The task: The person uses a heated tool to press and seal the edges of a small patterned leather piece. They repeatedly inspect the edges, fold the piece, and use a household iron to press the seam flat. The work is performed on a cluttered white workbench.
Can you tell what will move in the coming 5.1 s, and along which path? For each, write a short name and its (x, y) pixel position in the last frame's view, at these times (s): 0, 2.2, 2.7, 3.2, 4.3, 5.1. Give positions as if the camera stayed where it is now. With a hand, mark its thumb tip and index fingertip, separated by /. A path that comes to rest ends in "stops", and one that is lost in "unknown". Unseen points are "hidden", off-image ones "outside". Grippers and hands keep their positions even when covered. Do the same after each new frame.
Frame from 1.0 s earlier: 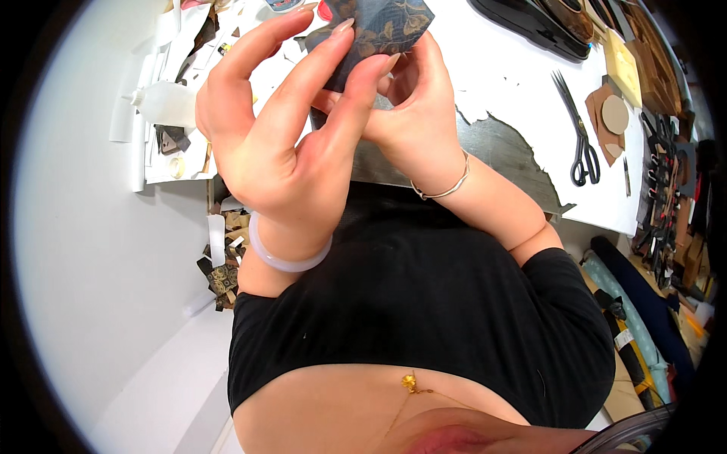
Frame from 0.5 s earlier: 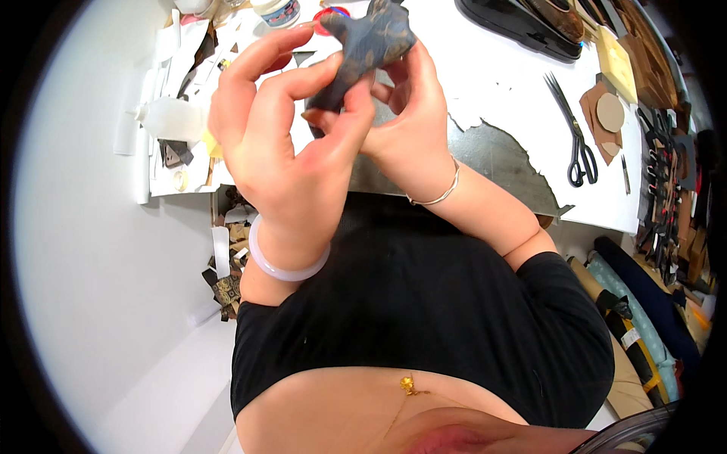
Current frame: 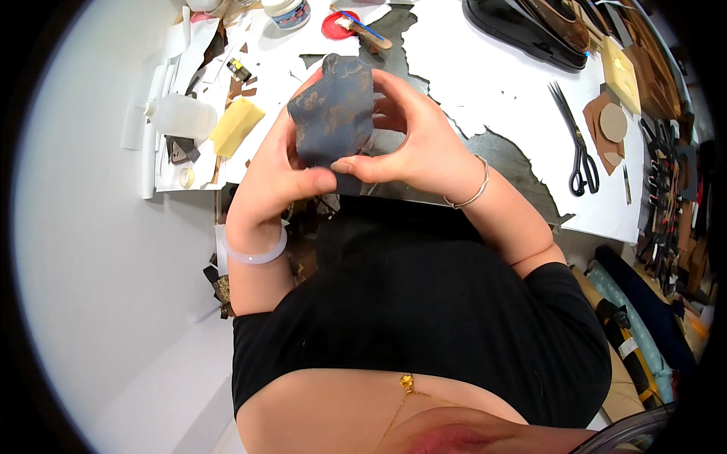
blue-gray floral patterned piece: (335, 117) (278, 146) (286, 140) (286, 142) (279, 141) (269, 135)
small yellow-handled heating iron: hidden hidden outside (316, 50) (305, 58) (309, 80)
left hand: (343, 179)/(327, 80) (310, 173)/(266, 116) (311, 177)/(268, 119) (308, 170)/(257, 102) (304, 175)/(273, 123) (299, 164)/(282, 133)
right hand: (346, 170)/(354, 74) outside outside (363, 4)/(344, 5) (363, 16)/(334, 13) (377, 32)/(338, 32)

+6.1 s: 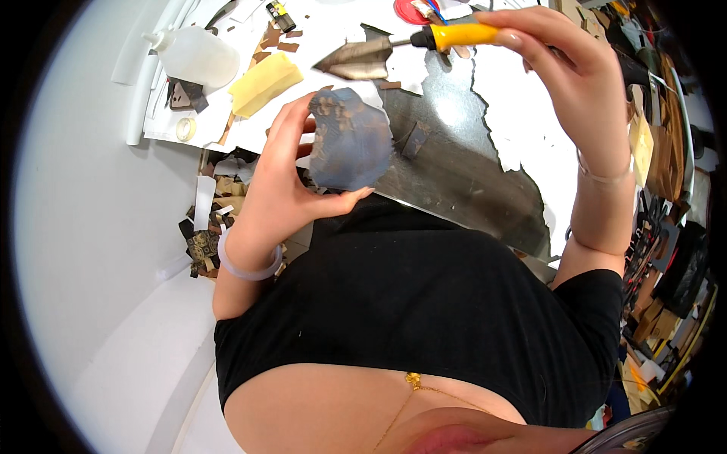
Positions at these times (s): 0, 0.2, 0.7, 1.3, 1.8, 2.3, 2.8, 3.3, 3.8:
blue-gray floral patterned piece: (349, 140) (302, 143) (293, 153) (287, 155) (290, 154) (301, 180) (313, 163) (321, 166) (319, 165)
small yellow-handled heating iron: (425, 39) (403, 42) (370, 94) (375, 105) (390, 84) (396, 92) (408, 96) (405, 103) (408, 92)
left hand: (357, 189)/(332, 96) (340, 194)/(318, 121) (329, 196)/(298, 144) (313, 187)/(254, 123) (282, 175)/(243, 120) (323, 230)/(310, 146) (326, 215)/(318, 143) (328, 219)/(322, 153) (327, 220)/(322, 153)
right hand: (498, 37)/(482, 22) (458, 38)/(452, 27) (404, 89)/(395, 74) (402, 105)/(396, 96) (446, 91)/(426, 73) (446, 91)/(433, 74) (477, 93)/(451, 78) (475, 99)/(444, 86) (467, 93)/(449, 75)

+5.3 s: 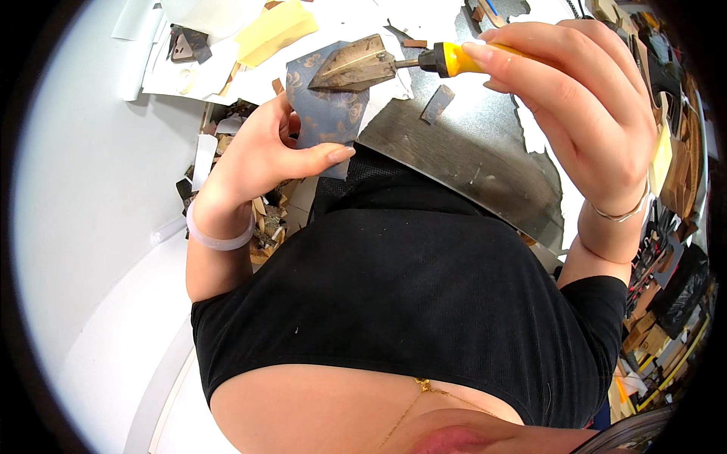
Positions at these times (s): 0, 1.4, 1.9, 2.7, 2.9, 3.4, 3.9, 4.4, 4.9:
blue-gray floral patterned piece: (326, 104) (326, 99) (323, 92) (333, 104) (327, 100) (294, 96) (264, 87) (267, 120) (318, 152)
small yellow-handled heating iron: (432, 60) (440, 82) (477, 67) (448, 57) (443, 17) (397, 64) (398, 66) (400, 68) (444, 87)
left hand: (346, 154)/(342, 102) (345, 150)/(342, 97) (340, 142)/(334, 90) (349, 154)/(316, 77) (343, 159)/(319, 82) (323, 140)/(273, 77) (298, 118)/(226, 80) (298, 167)/(278, 125) (326, 208)/(308, 135)
right hand: (513, 75)/(479, 44) (510, 96)/(483, 65) (540, 84)/(525, 51) (515, 78)/(499, 46) (504, 42)/(489, 14) (434, 71)/(427, 52) (439, 80)/(436, 62) (436, 76)/(443, 70) (500, 101)/(483, 71)

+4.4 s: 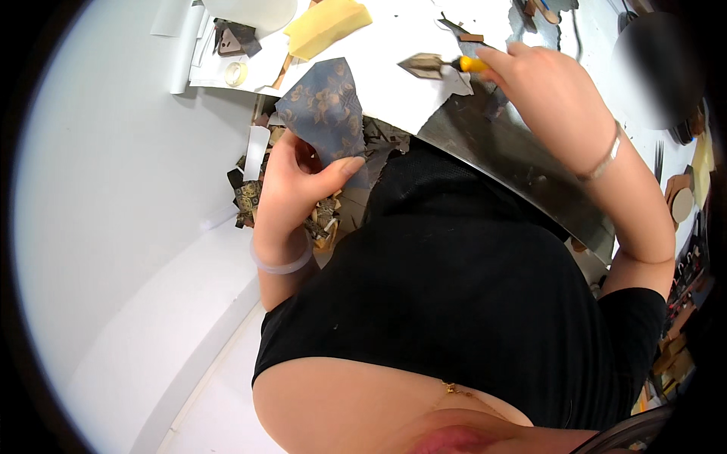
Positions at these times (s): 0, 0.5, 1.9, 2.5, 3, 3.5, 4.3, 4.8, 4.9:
blue-gray floral patterned piece: (325, 113) (378, 147) (378, 140) (380, 144) (369, 116) (382, 121) (390, 125) (383, 122) (384, 123)
small yellow-handled heating iron: (458, 64) (505, 85) (508, 93) (516, 108) (525, 57) (495, 89) (491, 92) (504, 92) (503, 92)
left hand: (358, 162)/(336, 119) (386, 204)/(368, 129) (385, 201)/(365, 116) (382, 211)/(357, 112) (391, 173)/(373, 114) (402, 166)/(388, 117) (404, 167)/(389, 120) (399, 162)/(385, 125) (401, 163)/(386, 127)
right hand: (494, 72)/(501, 66) (560, 101)/(543, 69) (563, 105)/(548, 80) (568, 121)/(550, 94) (578, 77)/(565, 52) (554, 104)/(547, 86) (560, 106)/(552, 93) stops

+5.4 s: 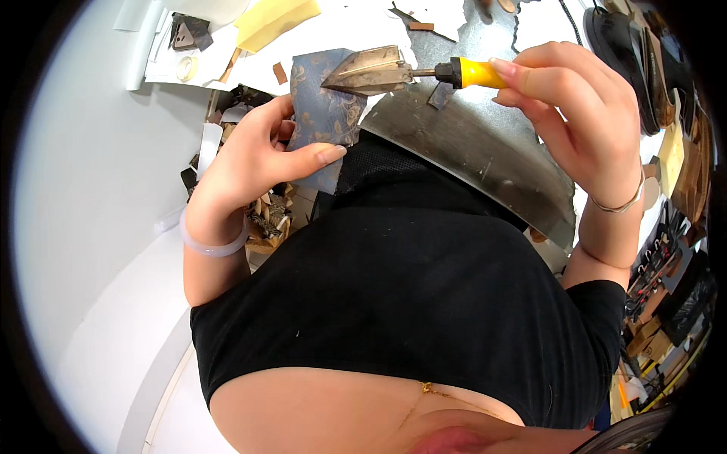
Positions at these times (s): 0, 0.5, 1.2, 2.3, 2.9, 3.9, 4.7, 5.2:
blue-gray floral patterned piece: (325, 111) (331, 105) (332, 89) (330, 31) (329, 30) (352, 44) (405, 115) (448, 154)
small yellow-handled heating iron: (448, 73) (440, 89) outside hidden hidden hidden hidden hidden
left hand: (336, 152)/(329, 115) (339, 141)/(328, 103) (344, 149)/(336, 89) (361, 73)/outside (361, 69)/outside (391, 99)/(361, 26) (429, 194)/(432, 90) (437, 172)/(437, 46)
right hand: (512, 87)/(504, 67) (510, 105)/(506, 88) (560, 19)/(556, 2) unknown

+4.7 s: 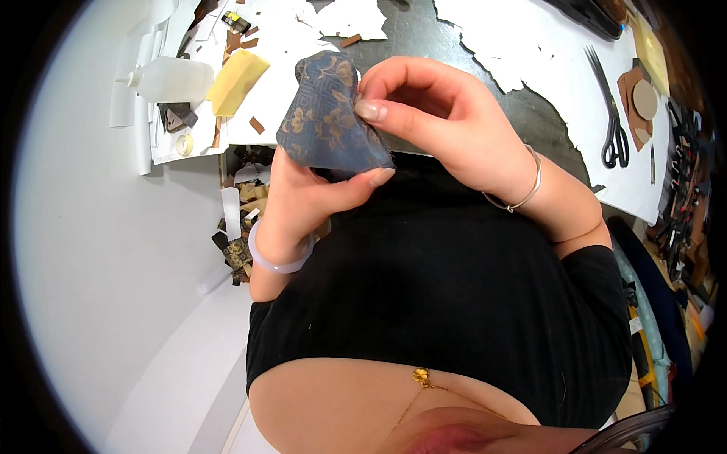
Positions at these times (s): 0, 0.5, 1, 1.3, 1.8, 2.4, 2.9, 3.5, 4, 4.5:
blue-gray floral patterned piece: (329, 118) (373, 132) (395, 147) (386, 119) (343, 103) (349, 117) (350, 118) (350, 117) (364, 120) (378, 106)
left hand: (385, 175)/(354, 89) (396, 156)/(326, 56) (394, 149)/(344, 59) (412, 157)/(365, 65) (385, 117)/(366, 81) (316, 85)/(343, 67) (308, 85)/(346, 68) (303, 83)/(349, 70) (334, 85)/(377, 73) (419, 144)/(404, 86)
right hand: (370, 118)/(363, 110) (432, 98)/(401, 106) (440, 129)/(424, 132) (430, 86)/(402, 92) (401, 153)/(403, 123) (407, 146)/(411, 132) (404, 151)/(409, 124) (408, 154)/(408, 119) (411, 172)/(404, 58) (424, 177)/(415, 55)

